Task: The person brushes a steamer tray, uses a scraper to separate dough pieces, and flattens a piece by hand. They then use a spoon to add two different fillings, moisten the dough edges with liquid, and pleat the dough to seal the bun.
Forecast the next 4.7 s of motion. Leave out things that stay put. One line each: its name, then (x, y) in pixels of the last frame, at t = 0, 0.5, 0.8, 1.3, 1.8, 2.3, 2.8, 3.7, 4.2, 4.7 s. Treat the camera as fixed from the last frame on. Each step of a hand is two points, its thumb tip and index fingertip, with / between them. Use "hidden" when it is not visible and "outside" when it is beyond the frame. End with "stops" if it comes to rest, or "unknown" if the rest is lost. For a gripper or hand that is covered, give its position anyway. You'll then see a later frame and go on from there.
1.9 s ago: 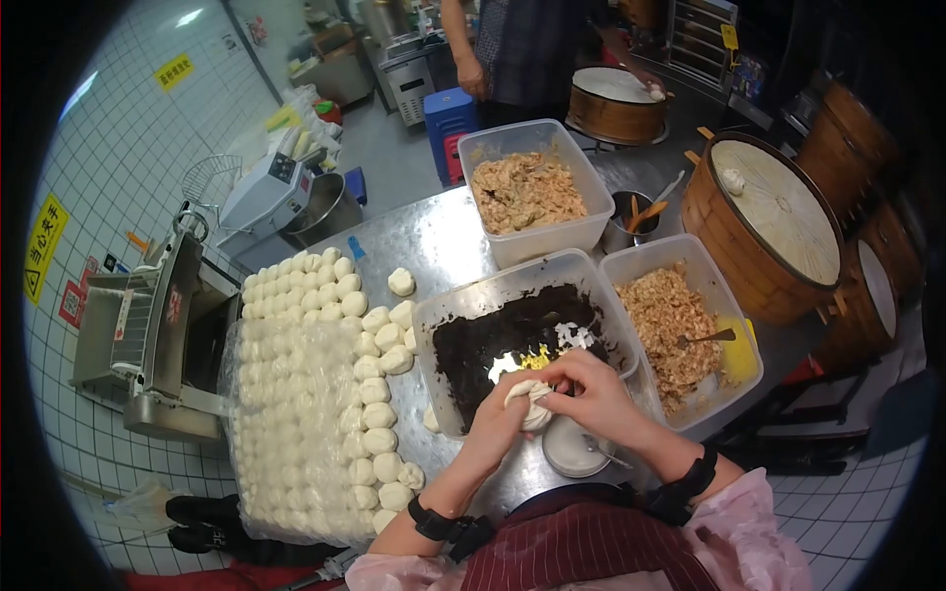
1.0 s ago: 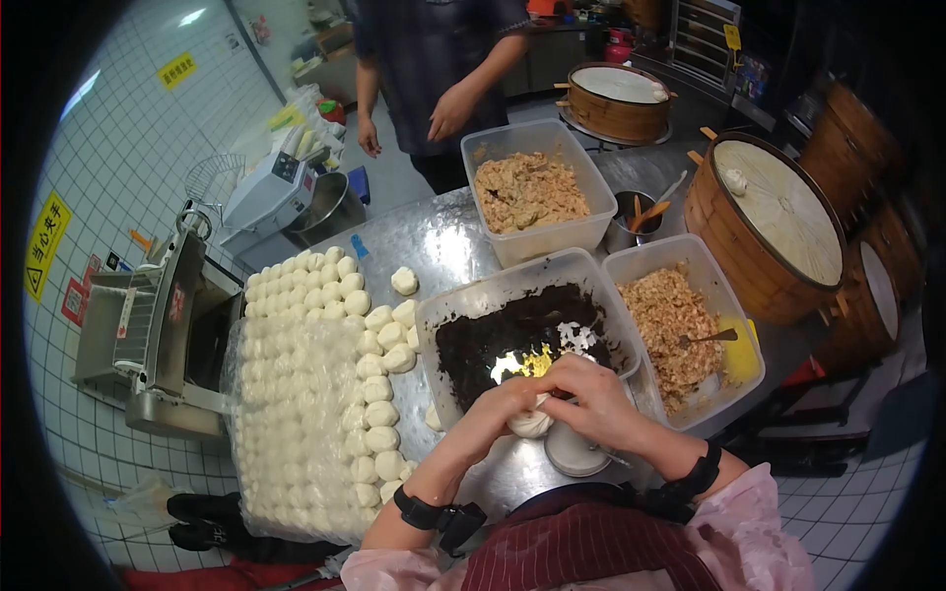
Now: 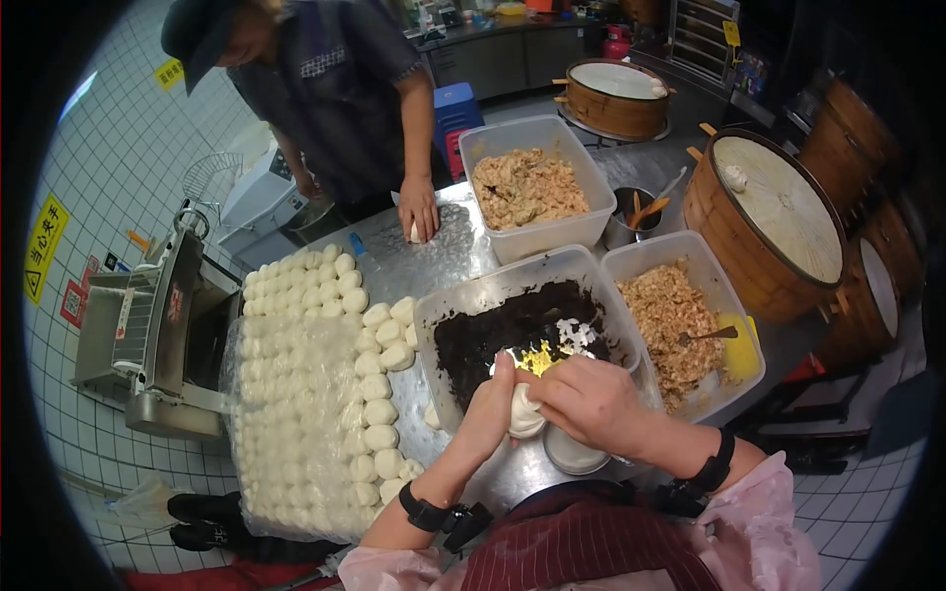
pleated white bun: (525, 414) (500, 434) (441, 441) (442, 441) (439, 430) (504, 396) (681, 316) (756, 199) (756, 208) (756, 208)
white dough piece / bun: (432, 415) (432, 415) (432, 415) (432, 415) (432, 415) (432, 415) (432, 415) (432, 415) (445, 407) (449, 466)
left hand: (499, 354)/(541, 394) (482, 372)/(523, 416) (409, 394)/(461, 425) (403, 393)/(455, 423) (399, 391)/(450, 403) (459, 358)/(519, 368) (625, 293)/(648, 294) (525, 426)/(542, 435) (427, 405)/(415, 398) (435, 472)/(427, 466)
right hand: (548, 405)/(540, 395) (521, 443)/(519, 433) (463, 379)/(458, 367) (445, 369)/(440, 366) (464, 387)/(445, 382) (561, 427)/(543, 409) (687, 341)/(686, 280) (762, 202)/(764, 185) (600, 332)/(589, 308) (453, 476)/(453, 452)

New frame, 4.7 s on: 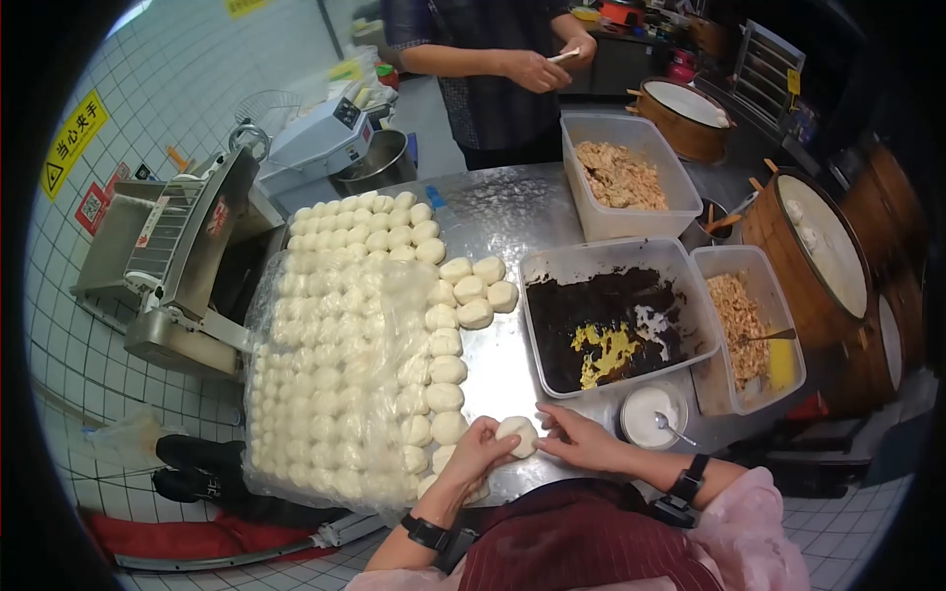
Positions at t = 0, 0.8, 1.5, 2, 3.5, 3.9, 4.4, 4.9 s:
white dough piece / bun: (516, 436) (514, 446) (526, 453) (578, 440) (712, 331) (711, 326) (679, 346) (560, 384)
metal fork for meat filling: (767, 337) (767, 337) (767, 337) (767, 337) (785, 327) (779, 338) (774, 329) (779, 350)
left hand: (517, 437)/(504, 431) (506, 437)/(505, 439) (520, 429)/(518, 433) (597, 405)/(612, 412) (734, 302)/(735, 305) (740, 328)/(728, 304) (712, 333)/(703, 317) (591, 385)/(577, 354)
right hand: (540, 442)/(538, 417) (519, 459)/(510, 424) (543, 446)/(548, 435) (665, 405)/(660, 391) (797, 343)/(790, 347) (798, 355)/(792, 355) (770, 342)/(772, 338) (654, 307)/(651, 297)

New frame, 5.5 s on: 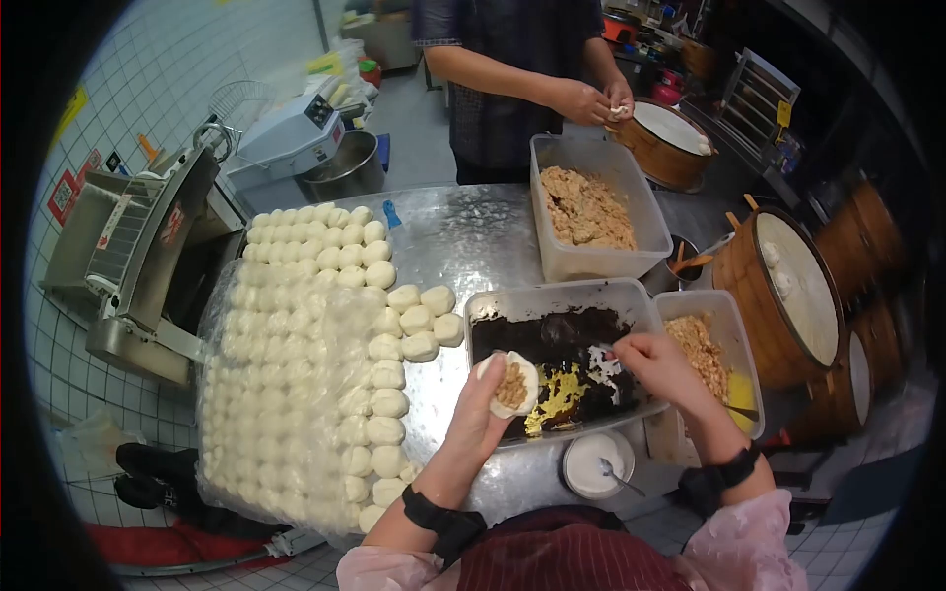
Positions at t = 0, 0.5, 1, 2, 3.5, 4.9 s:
white dough piece / bun: (511, 384) (524, 374) (523, 370) (551, 440) (594, 478) (580, 463)
dark paste-coated spoon: (606, 352) (575, 378) (577, 380) hidden hidden hidden
small metal spoon: (619, 477) (619, 477) (619, 477) (617, 472) (638, 463) hidden
left hand: (497, 361)/(509, 357) (551, 376)/(522, 352) (541, 376)/(522, 348) (554, 433)/(563, 415) (590, 449)/(606, 454) (593, 463)/(594, 442)
right hand: (618, 352)/(613, 355) (612, 399)/(610, 405) (620, 406)/(616, 410) (633, 478)/(638, 465) (650, 478)/(646, 472) (604, 451)/(604, 438)

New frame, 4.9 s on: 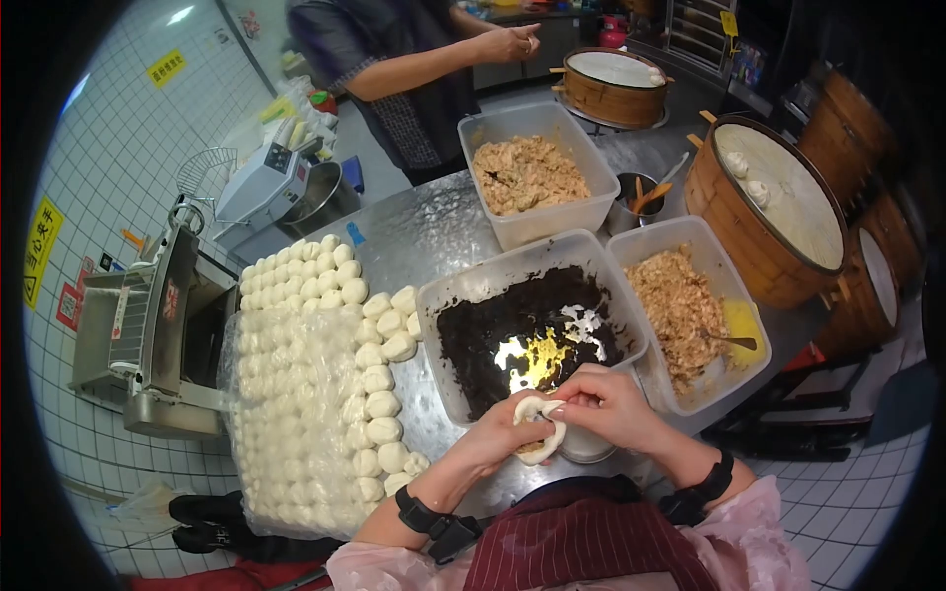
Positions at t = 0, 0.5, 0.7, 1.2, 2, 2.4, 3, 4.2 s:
white dough piece / bun: (538, 428) (534, 409) (540, 422) (540, 417) (536, 401) (542, 405) (542, 408) (526, 403)
left hand: (553, 427)/(555, 405) (529, 387)/(549, 383) (548, 405)/(558, 392) (541, 404)/(555, 389) (531, 395)/(543, 370) (540, 408)/(552, 382) (539, 401)/(554, 378) (504, 340)/(549, 372)
right hand: (556, 413)/(557, 399) (559, 396)/(560, 378) (555, 404)/(557, 389) (556, 409)/(552, 387) (556, 401)/(557, 383) (553, 399)/(556, 382) (555, 393)/(551, 380) (546, 403)/(540, 387)

